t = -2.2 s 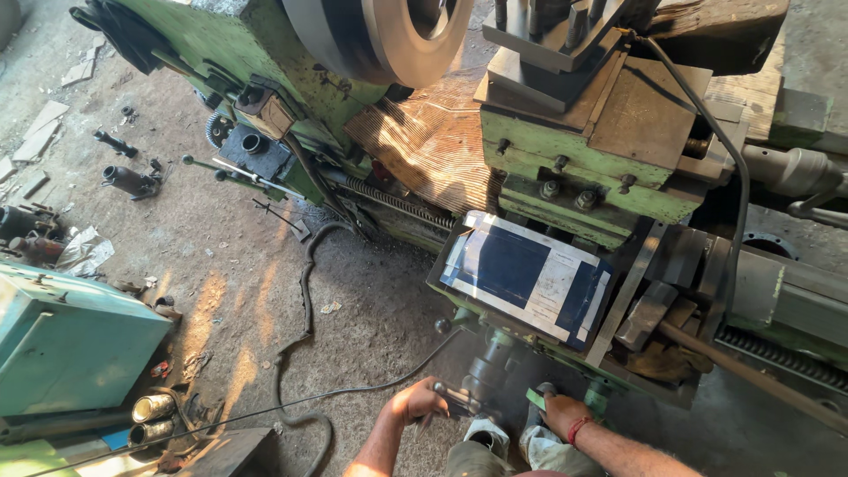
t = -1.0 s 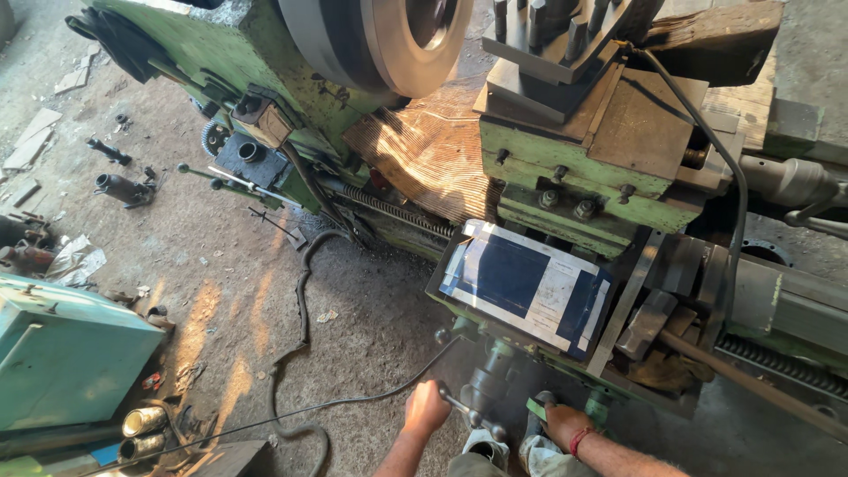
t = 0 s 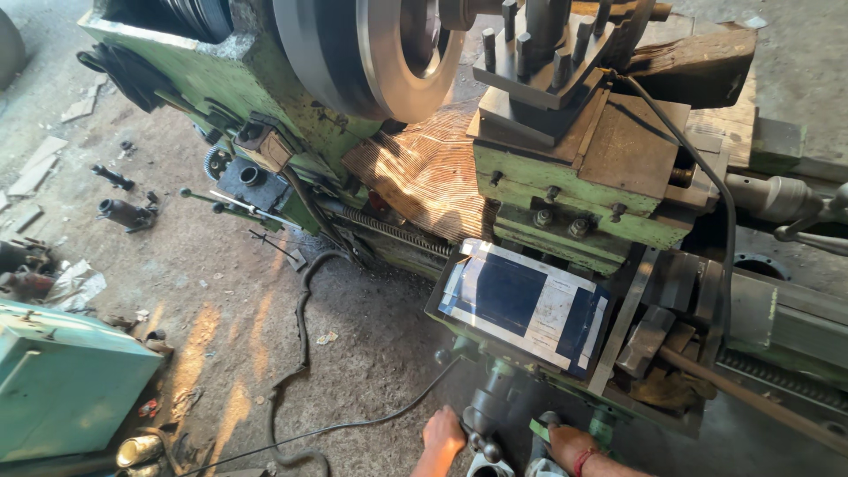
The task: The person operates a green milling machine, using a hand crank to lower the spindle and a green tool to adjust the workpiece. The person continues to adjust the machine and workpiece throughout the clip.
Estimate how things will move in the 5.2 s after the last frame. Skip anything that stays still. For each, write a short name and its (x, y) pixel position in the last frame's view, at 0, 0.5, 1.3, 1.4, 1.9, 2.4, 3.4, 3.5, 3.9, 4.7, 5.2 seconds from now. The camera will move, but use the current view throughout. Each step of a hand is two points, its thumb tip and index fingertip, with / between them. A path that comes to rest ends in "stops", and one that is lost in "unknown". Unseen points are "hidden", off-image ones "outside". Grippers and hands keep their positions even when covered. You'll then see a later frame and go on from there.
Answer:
left hand: (457, 428)/(449, 416) (495, 445)/(474, 429) (475, 444)/(472, 439) (471, 442)/(469, 439) (465, 436)/(475, 436) (467, 426)/(470, 431) (483, 427)/(508, 456) (483, 431)/(511, 461) (504, 452)/(484, 449) (478, 475)/(467, 429) (460, 469)/(465, 439)

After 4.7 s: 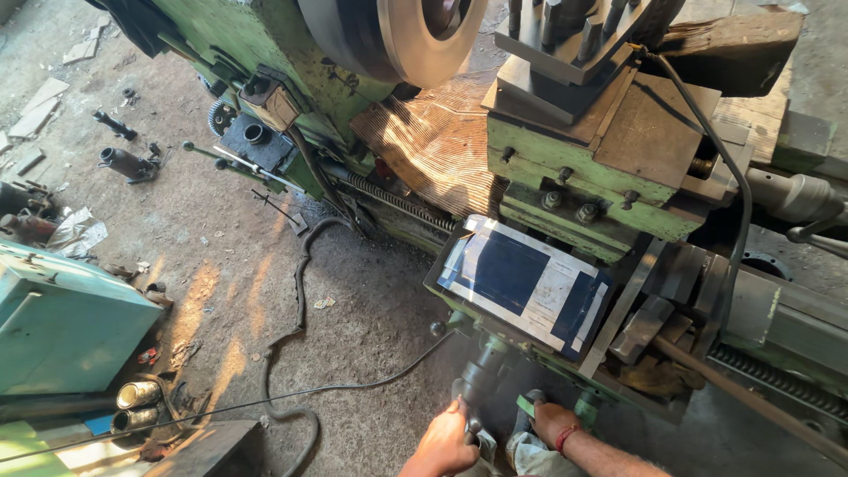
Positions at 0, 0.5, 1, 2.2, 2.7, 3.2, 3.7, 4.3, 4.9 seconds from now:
metal ball-ended hand crank: (469, 417) (455, 411) (453, 411) (463, 412) (468, 416) (466, 412) stops
left hand: (469, 444)/(461, 400) (452, 437)/(459, 409) (443, 423)/(454, 408) (439, 400)/(444, 396) (446, 400)/(447, 398) (459, 407)/(443, 379) (491, 425)/(466, 404) (471, 420)/(467, 413) (460, 408)/(467, 413)

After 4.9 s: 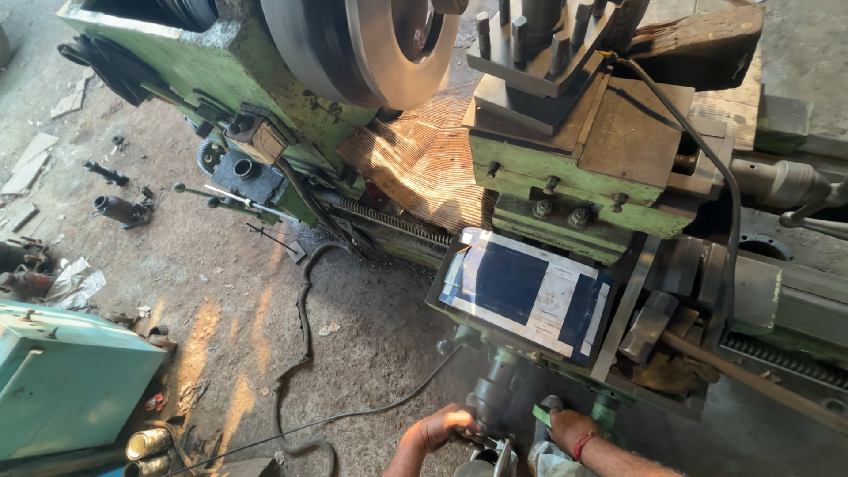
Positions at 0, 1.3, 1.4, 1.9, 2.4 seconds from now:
left hand: (474, 421)/(482, 425) (496, 420)/(519, 434) (495, 422)/(512, 427) (519, 471)/(501, 463) (493, 474)/(459, 415)

